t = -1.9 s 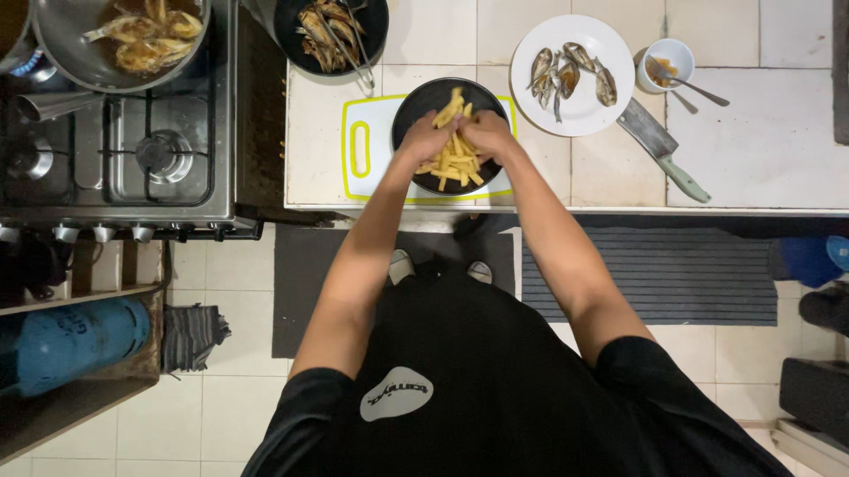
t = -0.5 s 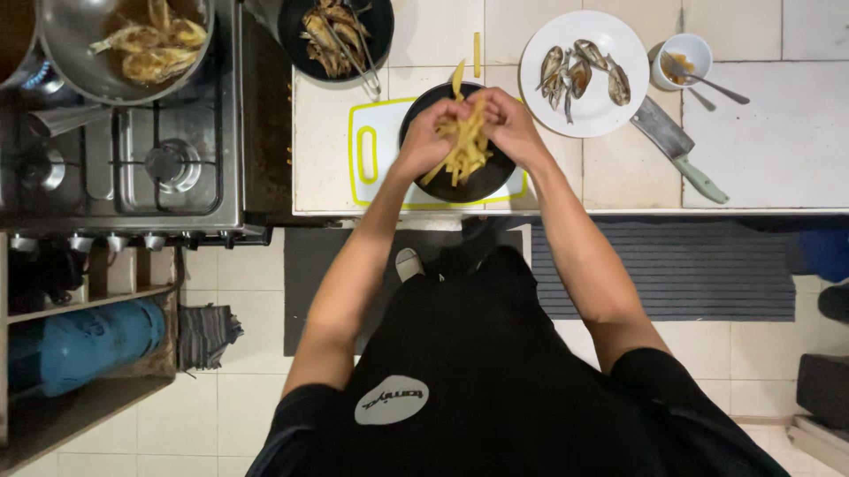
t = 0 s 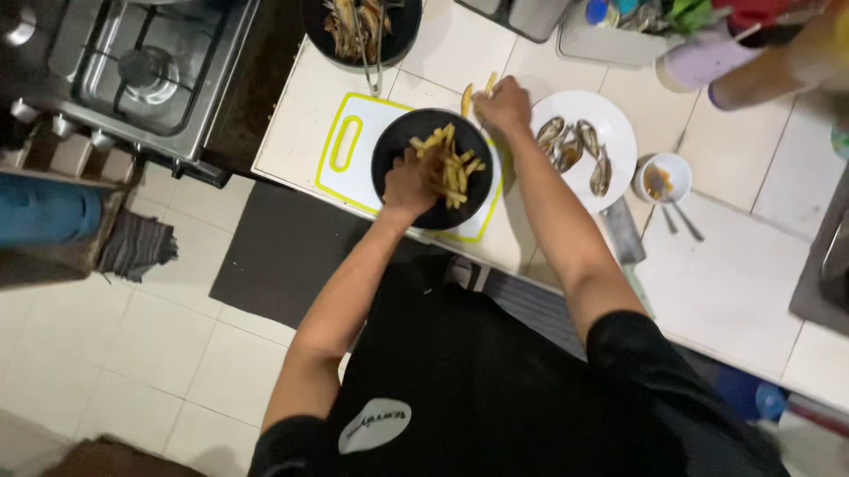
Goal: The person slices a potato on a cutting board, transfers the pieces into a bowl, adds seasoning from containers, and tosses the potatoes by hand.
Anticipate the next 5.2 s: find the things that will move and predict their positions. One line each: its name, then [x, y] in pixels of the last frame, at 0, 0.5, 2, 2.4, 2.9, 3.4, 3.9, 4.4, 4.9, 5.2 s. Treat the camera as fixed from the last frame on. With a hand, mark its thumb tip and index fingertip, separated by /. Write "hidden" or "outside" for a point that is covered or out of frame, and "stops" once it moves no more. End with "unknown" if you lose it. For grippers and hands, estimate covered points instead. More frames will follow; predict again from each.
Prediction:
bunch of yellow potato strips: [447, 164] [443, 169] [437, 180] [429, 177] [438, 182] [432, 173] stops
single potato strip: [490, 86] [460, 87] hidden hidden hidden hidden hidden hidden hidden hidden
left hand: [440, 192]/[437, 146] [441, 208]/[422, 156] [447, 173]/[449, 137] [431, 171]/[443, 144] [447, 160]/[439, 142] [428, 157]/[441, 146] [430, 154]/[424, 147] [429, 159]/[445, 134] [442, 158]/[432, 143] [429, 177]/[429, 143]
right hand: [483, 102]/[500, 93] [465, 105]/[475, 106] [438, 145]/[453, 144] [455, 172]/[456, 155] [447, 154]/[451, 164] [449, 175]/[450, 152] [449, 156]/[452, 169] [454, 165]/[450, 140] [441, 156]/[451, 163] [441, 178]/[448, 165]

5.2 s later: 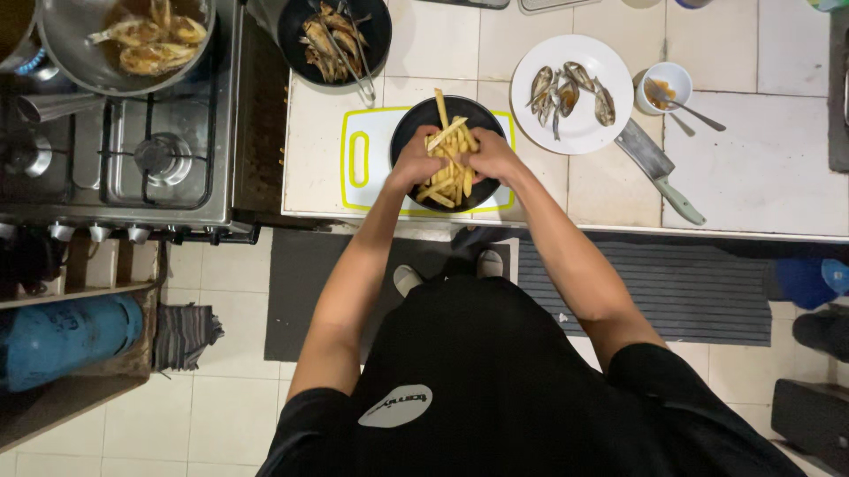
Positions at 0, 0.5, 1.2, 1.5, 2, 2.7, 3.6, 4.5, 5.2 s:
left hand: [447, 162]/[435, 132] [452, 168]/[455, 135] [445, 127]/[443, 118] [440, 145]/[451, 137] [455, 144]/[450, 132] [435, 145]/[428, 140] [431, 153]/[438, 137] [438, 166]/[442, 129] [446, 144]/[439, 120]
right hand: [460, 158]/[461, 144] [488, 149]/[473, 141] [455, 137]/[448, 123] [487, 145]/[470, 135] [454, 143]/[452, 141] [471, 141]/[477, 143] [484, 138]/[480, 136] [480, 167]/[471, 140] [482, 133]/[484, 113]

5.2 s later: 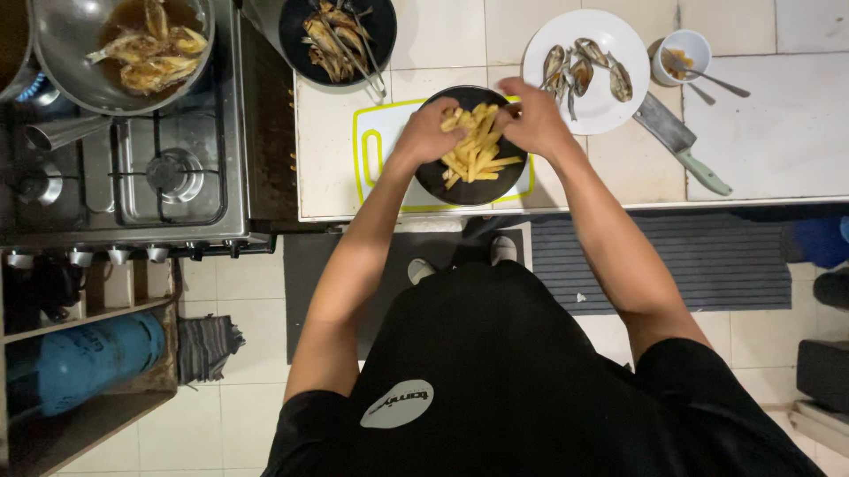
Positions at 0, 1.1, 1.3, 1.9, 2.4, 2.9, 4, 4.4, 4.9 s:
bunch of yellow potato strips: [474, 144] [470, 153] [468, 152] [469, 159] [466, 165] stops
left hand: [462, 134]/[452, 109] [456, 141]/[460, 125] [468, 154]/[447, 113] [466, 147]/[463, 121] [427, 204]/[416, 187] [225, 352]/[215, 335] outside outside outside
right hand: [500, 119]/[500, 98] [501, 127]/[501, 119] [476, 132]/[486, 132] [496, 126]/[487, 110] [467, 162]/[457, 150] [258, 352]/[245, 343] outside outside outside

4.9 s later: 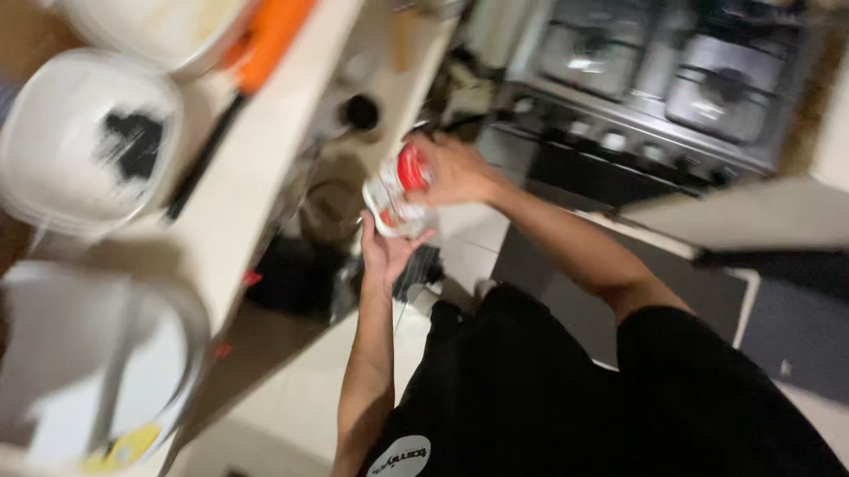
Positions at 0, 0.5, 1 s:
clear jar with red lid: [399, 191] [750, 277] outside
left hand: [369, 215]/[396, 201] [705, 239]/[732, 252] outside
right hand: [414, 201]/[413, 141] [776, 306]/[837, 258] outside

